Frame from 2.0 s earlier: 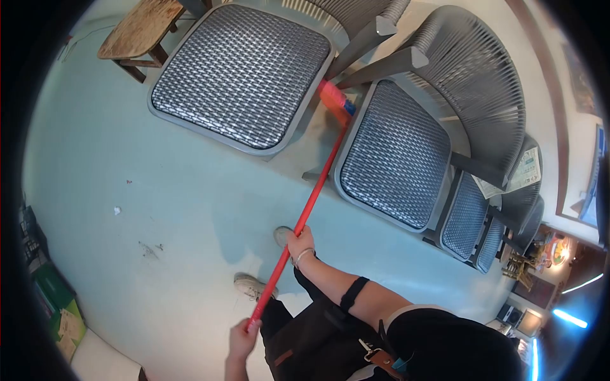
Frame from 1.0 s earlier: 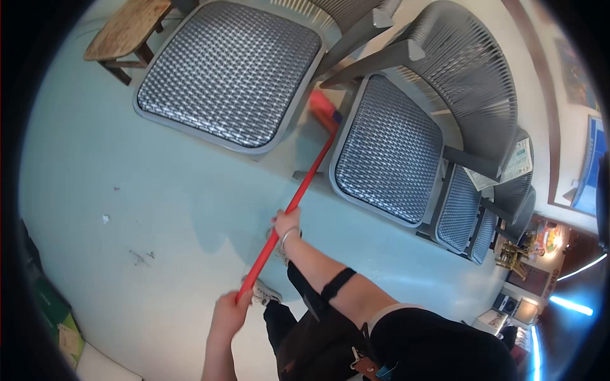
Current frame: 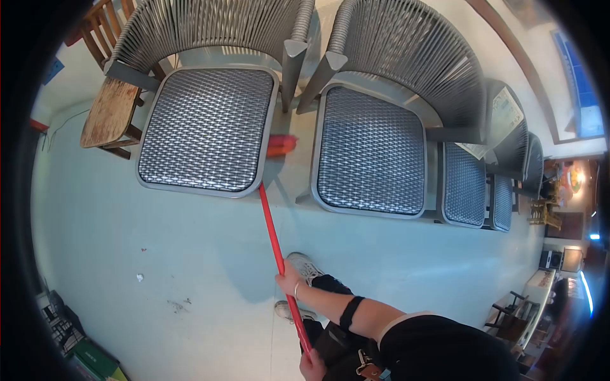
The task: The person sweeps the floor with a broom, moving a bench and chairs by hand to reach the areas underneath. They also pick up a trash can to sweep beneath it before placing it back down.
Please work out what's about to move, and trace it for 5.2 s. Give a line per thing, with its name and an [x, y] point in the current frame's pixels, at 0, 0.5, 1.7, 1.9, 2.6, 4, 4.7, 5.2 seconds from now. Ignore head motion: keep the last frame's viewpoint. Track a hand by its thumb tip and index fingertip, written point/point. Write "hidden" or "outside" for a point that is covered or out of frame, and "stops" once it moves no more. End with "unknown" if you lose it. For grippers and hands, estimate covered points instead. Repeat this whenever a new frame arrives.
red-handled broom: [274, 238] [280, 194] [281, 170] [270, 173] [277, 177] [273, 167] [274, 170] [277, 164]
left hand: [311, 349]/[316, 353] [333, 270]/[337, 272] [310, 260]/[320, 267] [281, 257]/[292, 267] [316, 268]/[317, 275] [274, 252]/[282, 263] [294, 240]/[302, 249] [299, 239]/[308, 247]
right hand: [278, 273]/[282, 262] [281, 205]/[282, 196] [277, 187]/[276, 178] [265, 185]/[265, 177] [273, 185]/[275, 184] [269, 172]/[269, 173] [269, 167]/[269, 167] [271, 168]/[271, 168]

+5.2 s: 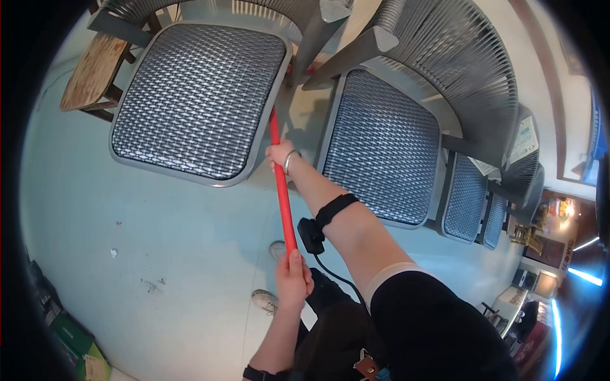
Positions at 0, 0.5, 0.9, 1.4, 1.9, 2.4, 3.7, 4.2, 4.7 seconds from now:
red-handled broom: [277, 152] [271, 172] [265, 236] [270, 231] [263, 259] [252, 224] [314, 282] [344, 307] [348, 268]
left hand: [296, 254]/[306, 263] [295, 254]/[308, 264] [304, 350]/[312, 354] [272, 320]/[278, 327] [249, 343]/[253, 348] [206, 270]/[210, 280] outside/[352, 377] outside outside
right hand: [267, 154]/[268, 153] [263, 163]/[263, 164] [263, 249]/[264, 252] [271, 236]/[275, 230] [260, 270]/[264, 267] [259, 209]/[261, 209] [315, 280]/[319, 281] [354, 328]/[362, 322] [363, 285]/[367, 275]

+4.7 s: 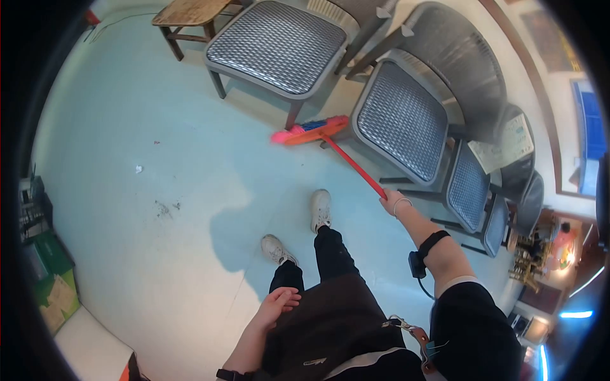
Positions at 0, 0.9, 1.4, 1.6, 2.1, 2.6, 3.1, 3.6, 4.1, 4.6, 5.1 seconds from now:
red-handled broom: [370, 181] [410, 225] [377, 164] [393, 172] [398, 224] [389, 261] [273, 226] [193, 271] [181, 290] [150, 248] [209, 126]
left hand: [288, 292]/[296, 291] [302, 288]/[306, 291] [315, 284]/[318, 285] [330, 281]/[332, 282] [313, 295]/[315, 296] [352, 313]/[359, 294] [192, 265]/[203, 265] outside outside/[147, 369] [118, 367]/[116, 356] [178, 236]/[170, 244]
right hand: [381, 197]/[384, 193] [412, 251]/[416, 244] [386, 179]/[387, 173] [401, 185]/[403, 178] [404, 247]/[407, 241] [385, 272]/[383, 274] [251, 223]/[250, 223] [174, 274]/[176, 276] [197, 263]/[198, 266] [154, 252]/[159, 253] [201, 145]/[207, 143]

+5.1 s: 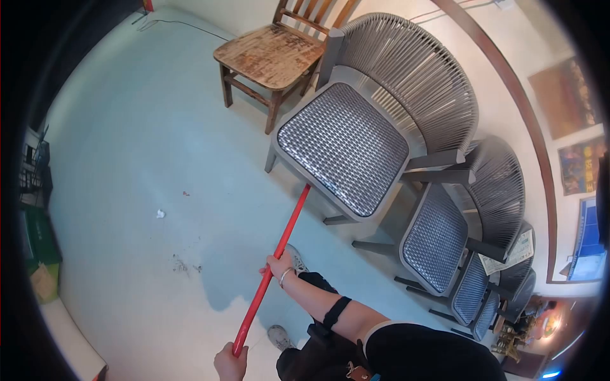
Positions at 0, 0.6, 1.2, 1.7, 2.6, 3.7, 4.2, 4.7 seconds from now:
red-handled broom: [283, 243] [297, 214] [300, 222] [280, 278] [293, 282] [267, 280] [279, 308] [366, 287]
left hand: [247, 349]/[238, 354] [276, 269]/[268, 272] [282, 270]/[278, 265] outside outside outside/[230, 371] outside unknown
right hand: [268, 255]/[273, 253] [292, 202]/[297, 206] [303, 202]/[304, 207] [278, 291]/[278, 291] [288, 309]/[290, 305] [259, 285]/[261, 286] [261, 298]/[262, 300] unknown

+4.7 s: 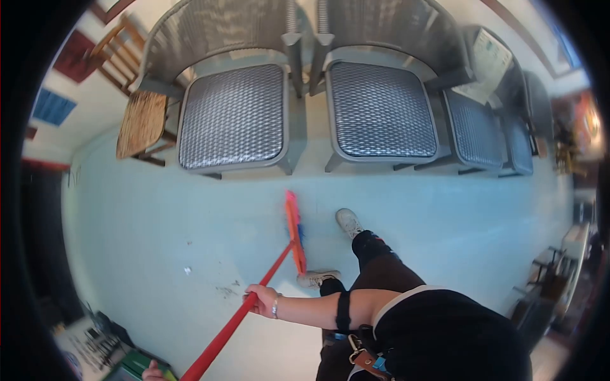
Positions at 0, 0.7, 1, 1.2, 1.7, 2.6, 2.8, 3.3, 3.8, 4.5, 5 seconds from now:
red-handled broom: [261, 228] [324, 103] [316, 136] [311, 142] [320, 165] [334, 163] [336, 160] [363, 186] [360, 195] [355, 251] [379, 199]

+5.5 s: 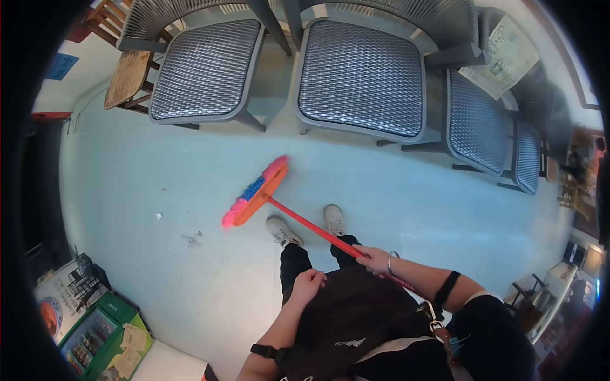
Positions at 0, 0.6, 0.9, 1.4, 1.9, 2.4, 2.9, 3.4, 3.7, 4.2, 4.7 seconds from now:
red-handled broom: [334, 240] [437, 249] [370, 237] [146, 257] [295, 291] [449, 253] [455, 186] [461, 174] [473, 174] [465, 178] [468, 180]
left hand: [321, 274]/[323, 279] [344, 276]/[352, 259] [318, 301]/[318, 274] [96, 314]/[106, 311] outside [430, 342]/[443, 331] [351, 269]/[347, 259] [398, 273]/[393, 271] [418, 264]/[415, 263] [412, 249]/[409, 248] [403, 240]/[401, 239]
right hand: [360, 259]/[354, 245] [428, 246]/[430, 252] [363, 230]/[365, 233] [142, 258]/[143, 262] [273, 264]/[271, 267] [440, 265]/[434, 269] [451, 211]/[448, 211] [460, 179]/[458, 180] [476, 174]/[471, 173] [466, 186]/[463, 186] [469, 195]/[468, 195]

